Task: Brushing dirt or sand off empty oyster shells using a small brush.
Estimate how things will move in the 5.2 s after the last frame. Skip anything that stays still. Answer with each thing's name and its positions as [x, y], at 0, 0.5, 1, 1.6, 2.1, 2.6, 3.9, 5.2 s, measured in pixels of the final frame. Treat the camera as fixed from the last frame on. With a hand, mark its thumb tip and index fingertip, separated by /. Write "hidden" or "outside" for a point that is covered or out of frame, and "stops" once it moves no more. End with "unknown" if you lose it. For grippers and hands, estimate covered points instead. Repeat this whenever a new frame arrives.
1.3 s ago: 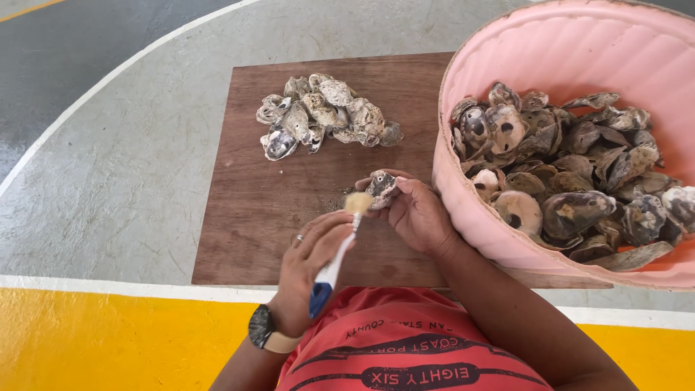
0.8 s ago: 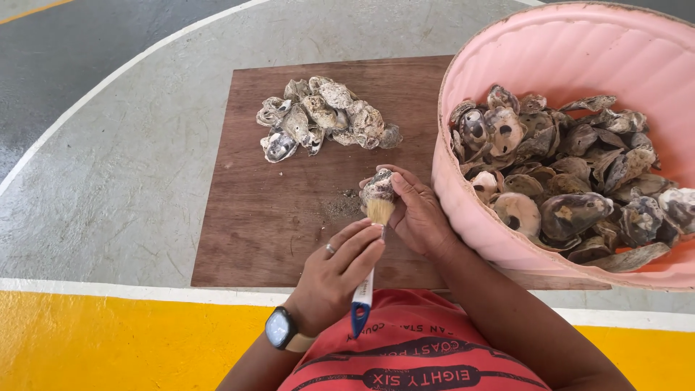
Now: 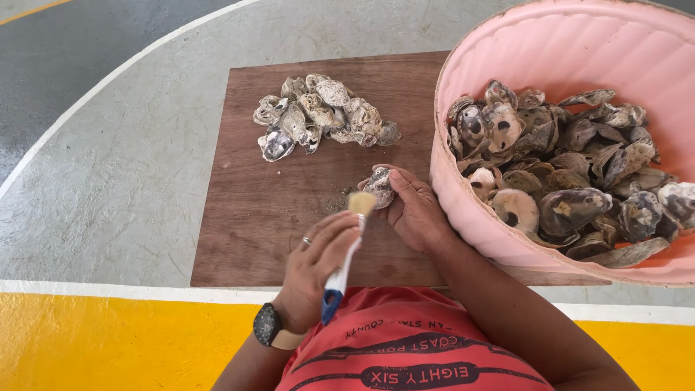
small paintbrush with white and blue handle: [345, 258] [350, 252] [354, 249] [362, 255] [363, 253] [364, 249] [346, 233] [337, 238]
left hand: [347, 251]/[355, 226] [358, 239]/[359, 224] [355, 250]/[364, 228] [366, 246]/[372, 224] [365, 239]/[371, 220] [363, 247]/[375, 224] [354, 233]/[357, 213] [343, 227]/[347, 205]

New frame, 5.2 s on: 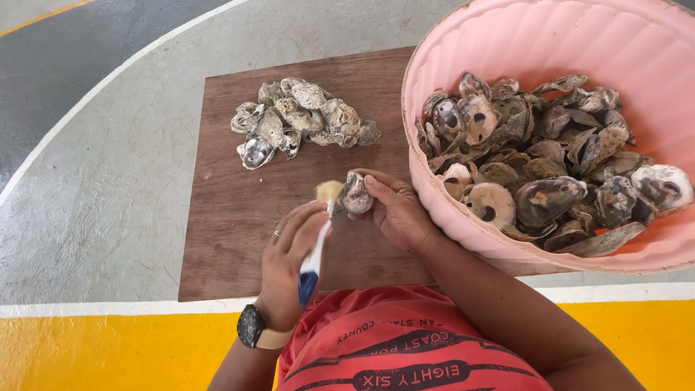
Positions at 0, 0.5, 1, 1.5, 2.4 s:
small paintbrush with white and blue handle: [317, 244] [328, 257] [347, 254] [337, 253] [317, 247]
left hand: [324, 232]/[325, 210] [331, 246]/[333, 222] [351, 249]/[356, 228] [342, 247]/[345, 228] [333, 235]/[328, 219]

